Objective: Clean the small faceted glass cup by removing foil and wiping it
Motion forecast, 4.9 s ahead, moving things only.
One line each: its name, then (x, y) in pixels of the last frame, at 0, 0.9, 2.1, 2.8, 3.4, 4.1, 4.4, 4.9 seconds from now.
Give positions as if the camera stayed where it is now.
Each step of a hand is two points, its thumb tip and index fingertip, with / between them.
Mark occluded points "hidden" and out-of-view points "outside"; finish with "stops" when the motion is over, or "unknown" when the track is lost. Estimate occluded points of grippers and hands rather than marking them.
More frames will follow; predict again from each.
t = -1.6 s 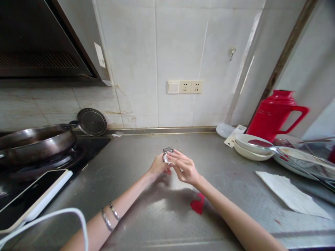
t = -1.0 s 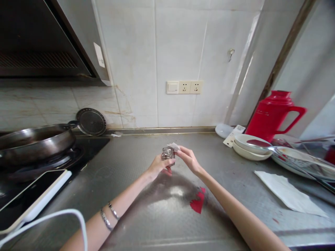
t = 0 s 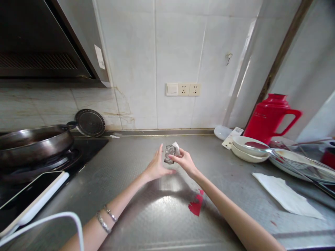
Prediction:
small faceted glass cup: (170, 155) (168, 160) (169, 162) (169, 161) (168, 160) (171, 162) stops
left hand: (175, 172)/(163, 145) (176, 172)/(168, 151) (175, 172)/(168, 152) (177, 172)/(169, 152) (176, 171)/(168, 152) (177, 173)/(171, 153) stops
right hand: (169, 156)/(169, 151) (174, 151)/(169, 153) (174, 153)/(169, 155) (177, 155)/(170, 152) (177, 153)/(173, 156) (177, 156)/(172, 158) (176, 155)/(171, 158) (178, 151)/(176, 159)

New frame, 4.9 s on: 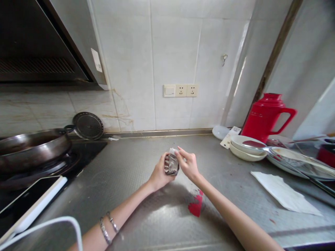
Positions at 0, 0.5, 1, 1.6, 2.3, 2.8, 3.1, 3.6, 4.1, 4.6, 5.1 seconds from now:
small faceted glass cup: (171, 165) (168, 163) stops
small folded white wipe: (173, 151) (165, 159) (164, 163) (166, 155) (170, 152) (168, 154) (172, 152) (168, 156) (162, 163) (164, 160) (170, 153)
left hand: (175, 177)/(170, 155) (175, 172)/(168, 154) (174, 171)/(167, 153) (176, 169)/(168, 154) (177, 171)/(170, 156) (176, 168)/(169, 155) (178, 173)/(171, 158) (176, 173)/(169, 157) stops
right hand: (176, 152)/(175, 160) (172, 165)/(164, 162) (170, 168)/(161, 168) (174, 162)/(166, 157) (176, 156)/(170, 154) (174, 160)/(167, 157) (176, 155)/(171, 155) (174, 159)/(167, 157) (170, 169)/(160, 165) (171, 164)/(162, 160) (174, 156)/(168, 154)

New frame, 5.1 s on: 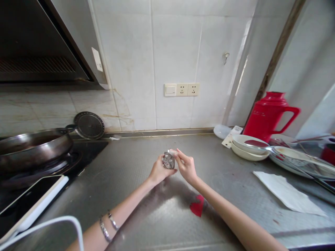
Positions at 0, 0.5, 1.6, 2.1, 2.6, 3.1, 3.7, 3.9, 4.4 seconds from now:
left hand: (177, 170)/(169, 157) (177, 167)/(173, 160) (176, 168)/(169, 156) (176, 161)/(170, 157) (176, 162)/(174, 157) (174, 173)/(164, 146) (176, 173)/(168, 153) stops
right hand: (175, 155)/(169, 153) (174, 160)/(166, 155) (174, 156)/(168, 153) (173, 165)/(167, 148) (168, 171)/(168, 148) (167, 164)/(168, 150) (173, 152)/(169, 157) (174, 152)/(170, 158) (174, 153)/(172, 161)

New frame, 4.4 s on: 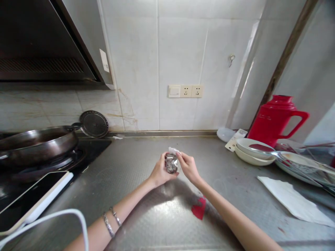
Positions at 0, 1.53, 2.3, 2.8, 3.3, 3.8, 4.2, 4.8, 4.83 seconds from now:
small folded white wipe: (173, 151) (171, 161) (173, 154) (171, 158) (170, 159) (171, 158) (175, 154) stops
left hand: (178, 175)/(170, 154) (179, 177)/(178, 159) (181, 177)/(174, 156) unknown
right hand: (177, 154)/(175, 162) (177, 162)/(168, 159) (179, 157)/(172, 155) (177, 162)/(169, 158) (176, 164)/(168, 158) (175, 162)/(169, 158) (180, 156)/(174, 156) (180, 156)/(175, 161) (180, 156)/(175, 161)

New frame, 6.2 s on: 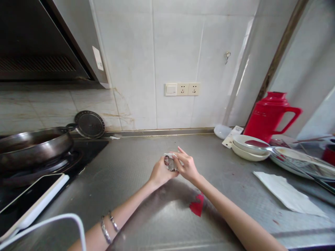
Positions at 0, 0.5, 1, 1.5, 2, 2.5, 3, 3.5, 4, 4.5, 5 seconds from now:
small faceted glass cup: (171, 163) (167, 163) (167, 158) (167, 159) (167, 159) (167, 160) (168, 159) (167, 159) (169, 156) (167, 159) (169, 163)
small folded white wipe: (169, 155) (165, 161) (165, 162) (168, 159) (169, 158) (167, 159) (171, 150) (169, 148) (173, 147) (172, 148) (170, 154)
left hand: (178, 171)/(171, 161) (176, 169)/(173, 162) (177, 165)/(175, 162) (179, 164)/(175, 161) (178, 163)/(174, 161) (178, 166)/(175, 163) (178, 165)/(172, 159) (176, 160)/(174, 160) (178, 177)/(166, 146) (175, 170)/(168, 150) (176, 173)/(171, 155)
right hand: (175, 158)/(167, 157) (171, 165)/(163, 162) (172, 165)/(163, 161) (174, 161)/(166, 156) (174, 161)/(167, 156) (173, 163)/(165, 158) (176, 154)/(169, 154) (168, 174)/(165, 149) (168, 166)/(167, 153) (171, 155)/(167, 153) (175, 157)/(169, 158)

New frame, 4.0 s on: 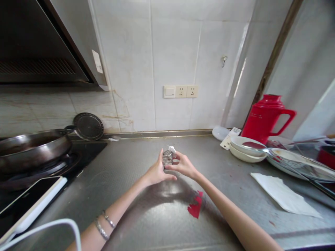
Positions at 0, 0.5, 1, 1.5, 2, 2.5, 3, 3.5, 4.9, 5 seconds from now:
small faceted glass cup: (167, 158) (166, 161) (167, 165) (168, 166) (166, 166) (169, 166) (171, 167) (171, 166) (168, 163) (167, 163)
small folded white wipe: (172, 149) (170, 150) (168, 156) (167, 160) (165, 161) (171, 155) (171, 158) (172, 153) (166, 165) (170, 152)
left hand: (176, 179)/(165, 148) (174, 172)/(166, 153) (174, 175)/(169, 157) (173, 175)/(170, 157) (172, 174)/(169, 158) (174, 178)/(169, 157) (174, 178)/(171, 158) (174, 178)/(170, 156) (174, 174)/(171, 160) (175, 173)/(170, 159)
right hand: (166, 168)/(166, 155) (170, 157)/(166, 156) (173, 159)/(168, 160) (173, 163)/(165, 160) (169, 165)/(162, 161) (175, 155)/(172, 161) (175, 160)/(170, 162) (176, 153)/(175, 159) (170, 163)/(163, 165) (176, 153)/(169, 154)

